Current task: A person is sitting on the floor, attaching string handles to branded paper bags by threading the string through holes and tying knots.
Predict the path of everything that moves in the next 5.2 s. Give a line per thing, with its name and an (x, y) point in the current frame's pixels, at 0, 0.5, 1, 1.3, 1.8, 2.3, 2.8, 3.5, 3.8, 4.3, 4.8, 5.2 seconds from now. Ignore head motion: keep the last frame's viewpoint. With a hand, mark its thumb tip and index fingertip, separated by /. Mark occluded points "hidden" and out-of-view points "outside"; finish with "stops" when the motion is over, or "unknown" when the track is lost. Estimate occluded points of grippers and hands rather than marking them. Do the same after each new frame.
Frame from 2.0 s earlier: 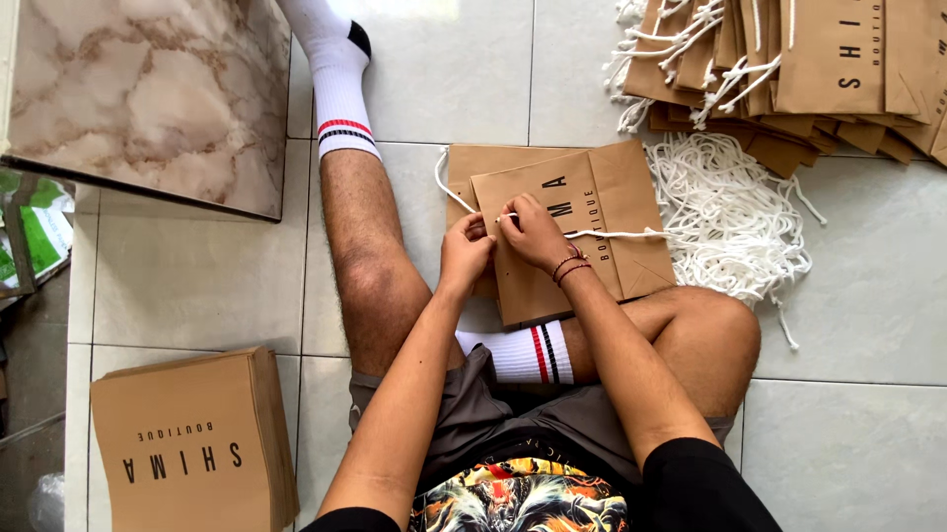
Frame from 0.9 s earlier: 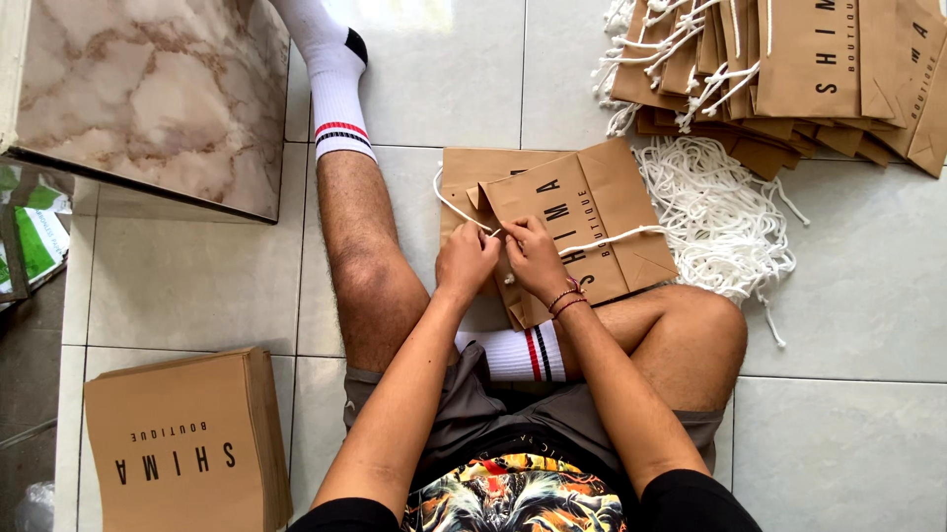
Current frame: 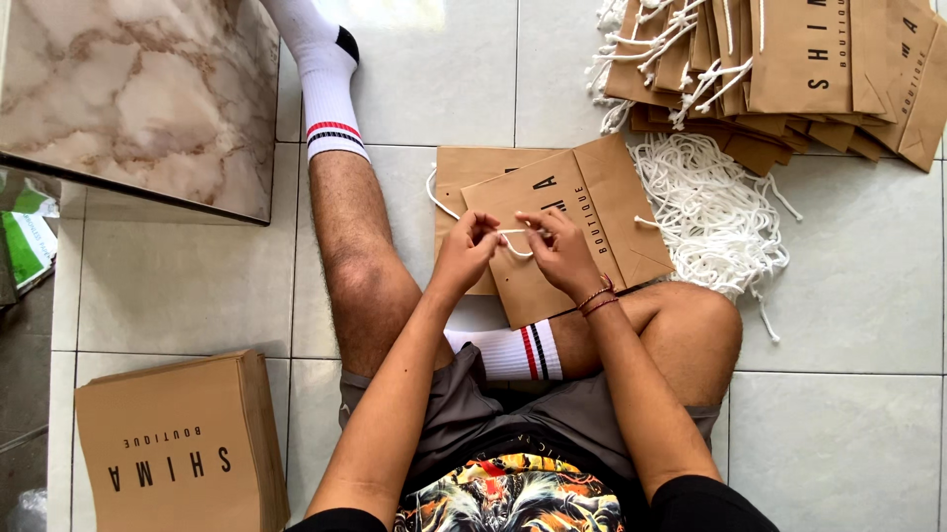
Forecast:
white string handle: (512, 242) (517, 242) (512, 233) (512, 232) (494, 230) (560, 201) (558, 235) stops
left hand: (498, 237)/(498, 224) (507, 243)/(507, 245) (509, 239)/(508, 233) (512, 241)/(511, 234) (492, 229)/(484, 220) (493, 236)/(484, 212) (543, 253)/(541, 250) (520, 266)/(521, 256) (527, 265)/(528, 254) (513, 265)/(504, 246) (504, 267)/(499, 266) (503, 271)/(504, 262)
right hand: (525, 232)/(516, 217) (511, 246)/(513, 244) (515, 230)/(514, 226) (516, 232)/(514, 229) (500, 252)/(498, 237) (632, 212)/(639, 195) (531, 268)/(539, 269) (540, 267)/(542, 263) (530, 279)/(525, 252) (523, 267)/(520, 260) (513, 271)/(517, 267) (519, 274)/(509, 267)

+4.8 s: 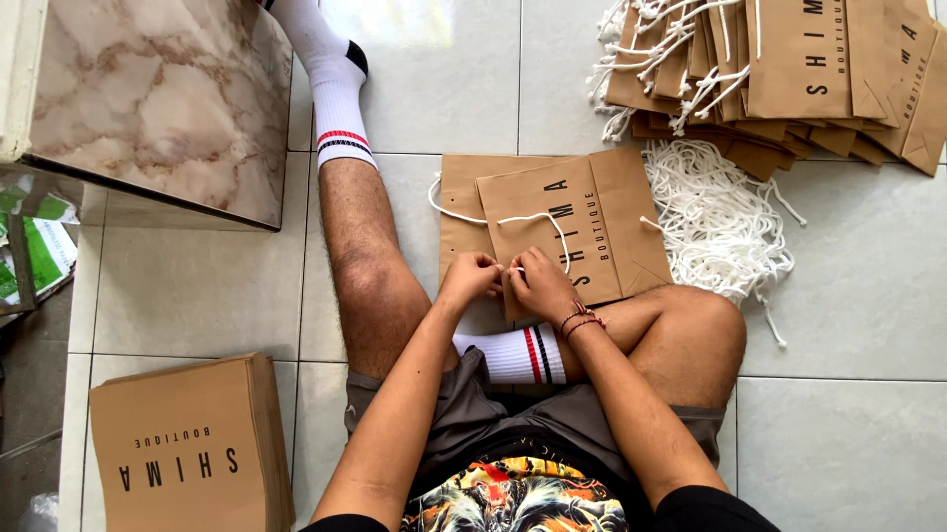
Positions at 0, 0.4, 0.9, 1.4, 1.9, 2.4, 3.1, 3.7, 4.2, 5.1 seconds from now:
brown SHIMA paper bag: (573, 233) (572, 229) (575, 220) (587, 218) (588, 215) (588, 215) (588, 215) (588, 215) (567, 230) (571, 217)
white string handle: (556, 228) (556, 233) (556, 233) (484, 252) (522, 255) (524, 253) (522, 251) (510, 264) (504, 289) (510, 282)
left hand: (503, 269)/(500, 268) (503, 273)/(505, 265) (508, 269)/(495, 273) (423, 193)/(425, 198) (513, 263)/(516, 253) (522, 266)/(520, 265) (524, 264)/(524, 257) (499, 249)/(489, 250) (492, 243)/(489, 235) (502, 261)/(506, 262)
right hand: (513, 273)/(517, 269) (518, 275)/(508, 268) (521, 275)/(510, 248) (527, 278)/(515, 255) (527, 261)/(526, 246) (527, 266)/(524, 263) (530, 253)/(528, 254) (512, 285)/(532, 250) (530, 288)/(511, 274) (516, 282)/(519, 280)

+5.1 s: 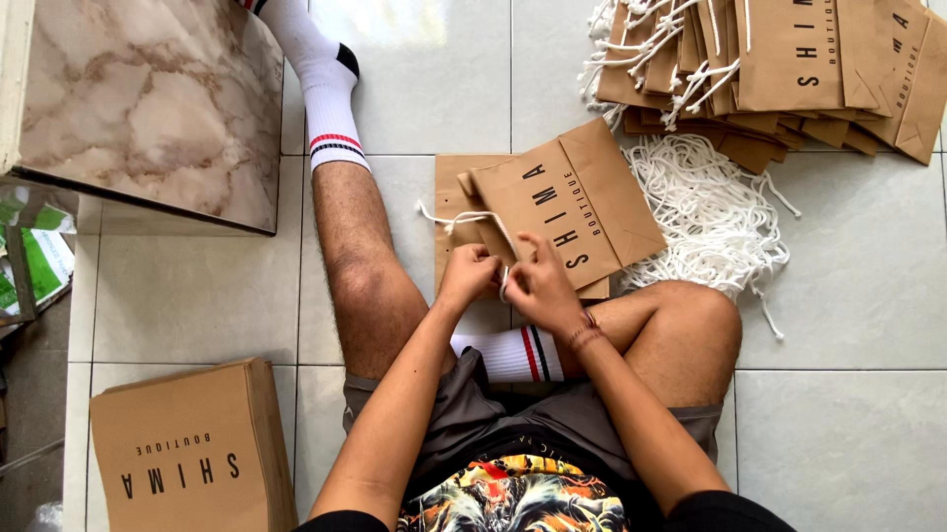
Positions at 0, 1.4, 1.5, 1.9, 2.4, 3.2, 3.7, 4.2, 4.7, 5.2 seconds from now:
brown SHIMA paper bag: (565, 214) (807, 43) stops
brown SHIMA paper bag: (509, 225) (524, 225) (525, 225) (526, 228) (558, 233) (559, 228) (559, 228) (559, 228) (558, 227) (574, 231)
white string handle: (505, 281) (730, 18) stops
white string handle: hidden hidden hidden (635, 220) (625, 251) (602, 268) (604, 264) (604, 264) (597, 276) (592, 247)
left hand: (496, 260)/(501, 262) (467, 248)/(438, 230) (467, 248)/(441, 228) (459, 248)/(444, 234) (501, 264)/(488, 249) (535, 280)/(542, 251) (519, 259)/(514, 240) (514, 255)/(502, 238) (496, 245)/(481, 227) (504, 247)/(500, 220)
right hand: (510, 281)/(513, 279) (619, 244)/(616, 241) (627, 233)/(623, 232) (628, 218)/(629, 215) (560, 228)/(551, 220) (550, 229)/(539, 211) (529, 263)/(524, 252) (519, 261)/(517, 250) (518, 247)/(515, 246) (510, 223)/(511, 224)

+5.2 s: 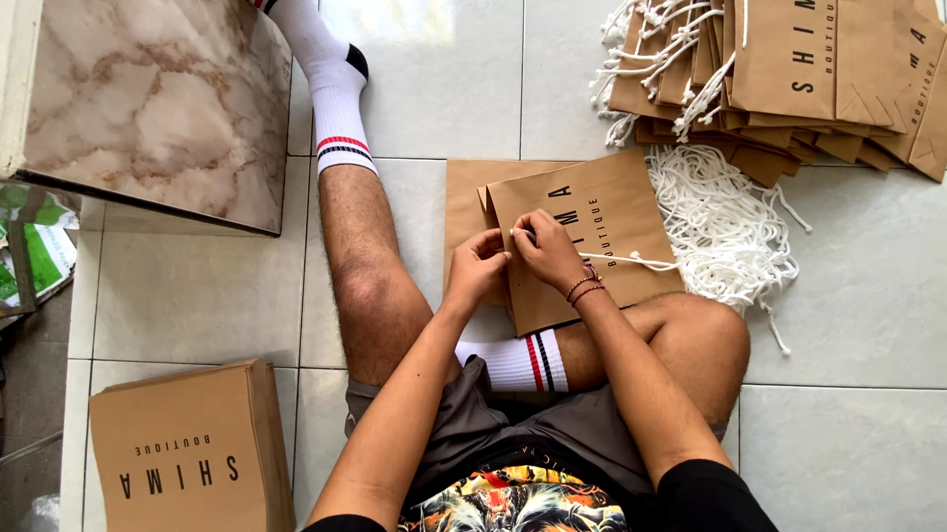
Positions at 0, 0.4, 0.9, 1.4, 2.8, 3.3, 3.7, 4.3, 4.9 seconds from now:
white string handle: (599, 257) (601, 260) (599, 266) (597, 265) (512, 246) (525, 256) (525, 256) (528, 260) (525, 251)
left hand: (510, 255)/(506, 227) (517, 259)/(511, 231) (503, 244)/(505, 236) (501, 246)/(494, 252) (520, 255)/(519, 227) (514, 242)/(514, 230) (525, 260)/(522, 261) (522, 258)/(524, 253) (522, 252)/(521, 246)
right hand: (517, 231)/(517, 232) (513, 236)/(514, 234) (513, 252)/(501, 240) (516, 254)/(503, 236) (524, 265)/(519, 244) (540, 255)/(530, 248) (526, 261)/(525, 258) (528, 252)/(528, 249) (531, 242)/(528, 244)

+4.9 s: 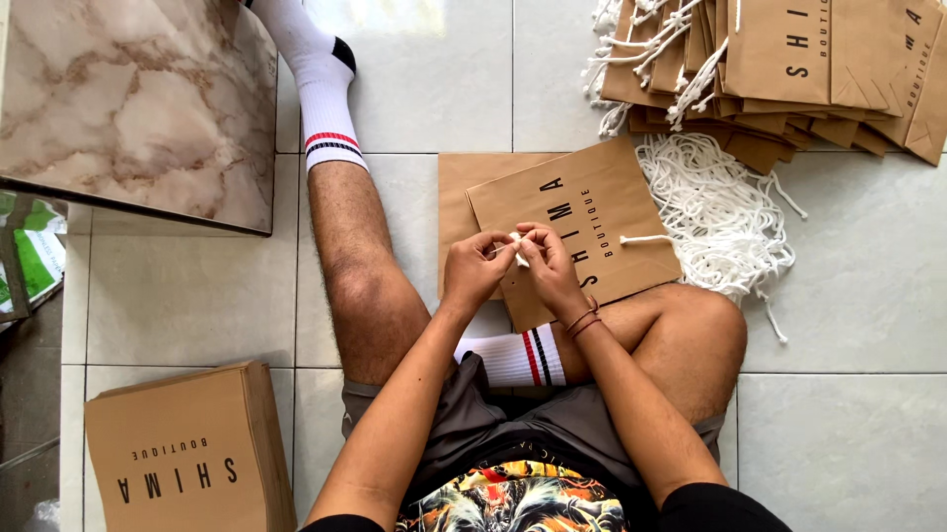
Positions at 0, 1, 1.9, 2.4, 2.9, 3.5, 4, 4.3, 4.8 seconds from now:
brown SHIMA paper bag: (574, 233) (574, 233) (574, 233) (574, 229) (575, 226) (577, 220) (586, 215) stops
white string handle: (518, 250) (561, 228) (561, 233) (565, 236) (559, 237) (553, 232) (482, 264) (513, 250) (516, 251)
left hand: (515, 250)/(514, 244) (529, 256)/(528, 248) (511, 269)/(501, 255) (504, 270)/(502, 265) (510, 274)/(511, 270) (512, 277)/(502, 258) (440, 205)/(443, 211) (509, 265)/(507, 244) (518, 268)/(516, 267)
right hand: (524, 240)/(521, 242) (531, 268)/(528, 263) (520, 269)/(517, 263) (516, 273)/(520, 270) (517, 275)/(508, 268) (525, 268)/(514, 243) (515, 280)/(507, 258) (519, 266)/(519, 255) (514, 271)/(512, 257)

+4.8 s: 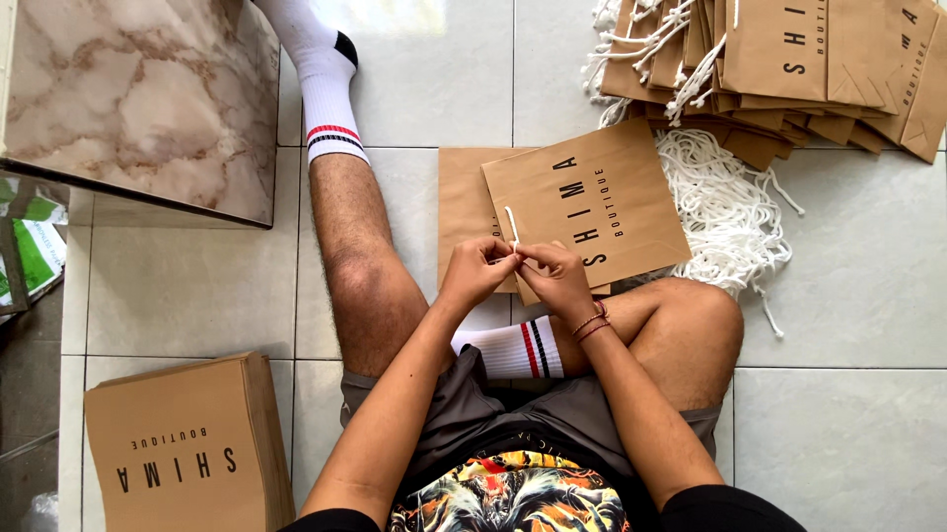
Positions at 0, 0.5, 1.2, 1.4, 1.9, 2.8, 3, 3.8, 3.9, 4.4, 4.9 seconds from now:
brown SHIMA paper bag: (586, 211) (586, 211) (586, 211) (586, 211) (583, 158) (544, 227) (557, 233) (566, 226) stops
white string handle: (515, 242) (515, 241) (524, 241) (506, 249) (487, 194) (441, 204) (452, 204) (451, 192) stops
white string handle: hidden hidden hidden hidden hidden (682, 204) (643, 221) (602, 257) (601, 256) (591, 260) (586, 255)
left hand: (517, 259)/(515, 258) (514, 249)/(517, 244) (525, 256)/(524, 248) (507, 257)/(469, 196) (488, 224)/(485, 207) (470, 234)/(462, 220) (489, 245)/(484, 231) (515, 249)/(502, 230) (512, 250)/(503, 233) (492, 240)/(484, 225) (482, 224)/(487, 227)
right hand: (513, 263)/(511, 249) (523, 251)/(517, 241) (532, 245)/(530, 247) (585, 220)/(594, 202) (678, 204)/(675, 192) (683, 196)/(687, 189) (626, 195)/(622, 192) (521, 254)/(520, 246) (520, 251)/(520, 246) (501, 224)/(502, 224) (491, 242)/(492, 233)

